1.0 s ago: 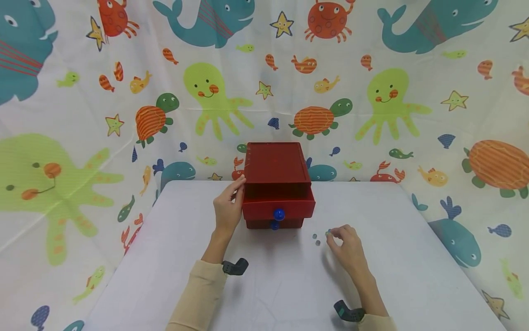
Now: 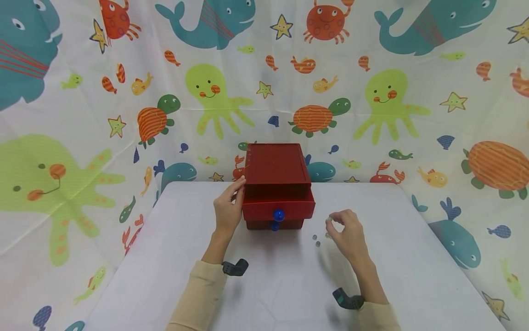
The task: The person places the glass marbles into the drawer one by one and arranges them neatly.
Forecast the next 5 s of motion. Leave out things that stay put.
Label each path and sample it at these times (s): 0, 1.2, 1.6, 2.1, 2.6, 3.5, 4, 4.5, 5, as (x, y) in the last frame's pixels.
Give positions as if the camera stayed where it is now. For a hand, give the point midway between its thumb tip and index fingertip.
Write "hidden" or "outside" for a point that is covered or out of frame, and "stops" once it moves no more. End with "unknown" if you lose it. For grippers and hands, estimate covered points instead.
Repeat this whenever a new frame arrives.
greenish glass marble: (329, 218) (323, 202) (317, 196) (303, 191) (293, 190) (285, 188) hidden hidden hidden
right hand: (325, 220) (319, 203) (313, 198) (298, 193) (289, 192) (280, 191) (283, 191) (291, 188) (304, 188)

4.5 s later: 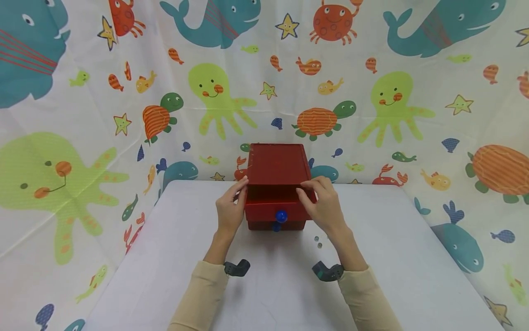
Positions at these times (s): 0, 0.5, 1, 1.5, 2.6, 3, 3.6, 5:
right hand: (295, 189) (308, 190) (314, 193) (318, 197) (324, 215) (326, 221) (329, 227) (331, 236)

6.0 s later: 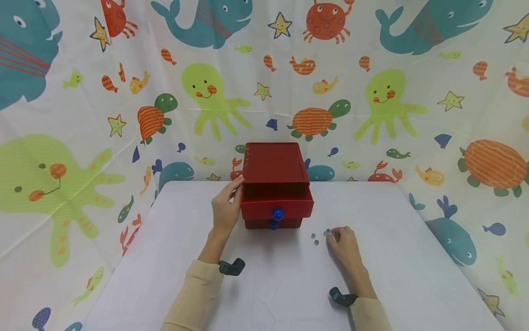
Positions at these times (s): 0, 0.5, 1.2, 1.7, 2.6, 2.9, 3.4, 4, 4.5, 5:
yellow glass marble: hidden hidden hidden hidden hidden (331, 229) (331, 226) (331, 223) (330, 220) (329, 216)
right hand: (326, 235) (326, 235) (327, 236) (329, 234) (329, 232) (329, 231) (329, 229) (328, 225) (328, 221) (327, 218)

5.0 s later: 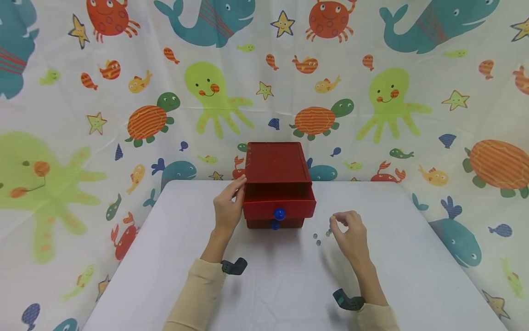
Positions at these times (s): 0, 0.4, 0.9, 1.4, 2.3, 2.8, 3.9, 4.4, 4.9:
yellow glass marble: (332, 216) (332, 213) (331, 209) (327, 203) (314, 192) (304, 188) (287, 183) hidden hidden
right hand: (329, 218) (329, 215) (328, 211) (323, 206) (309, 195) (299, 190) (282, 186) stops

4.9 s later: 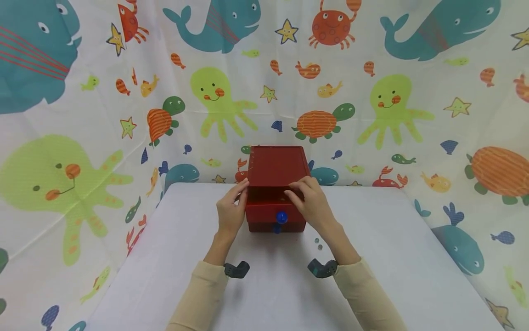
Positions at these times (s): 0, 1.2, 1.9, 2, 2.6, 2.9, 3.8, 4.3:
right hand: (283, 191) (294, 189) (312, 189) (313, 190) (321, 194) (323, 199) (326, 213) (325, 219)

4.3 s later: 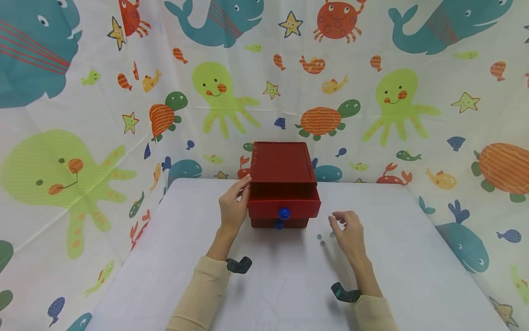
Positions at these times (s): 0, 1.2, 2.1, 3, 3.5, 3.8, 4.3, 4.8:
right hand: (328, 216) (334, 225) (335, 231) stops

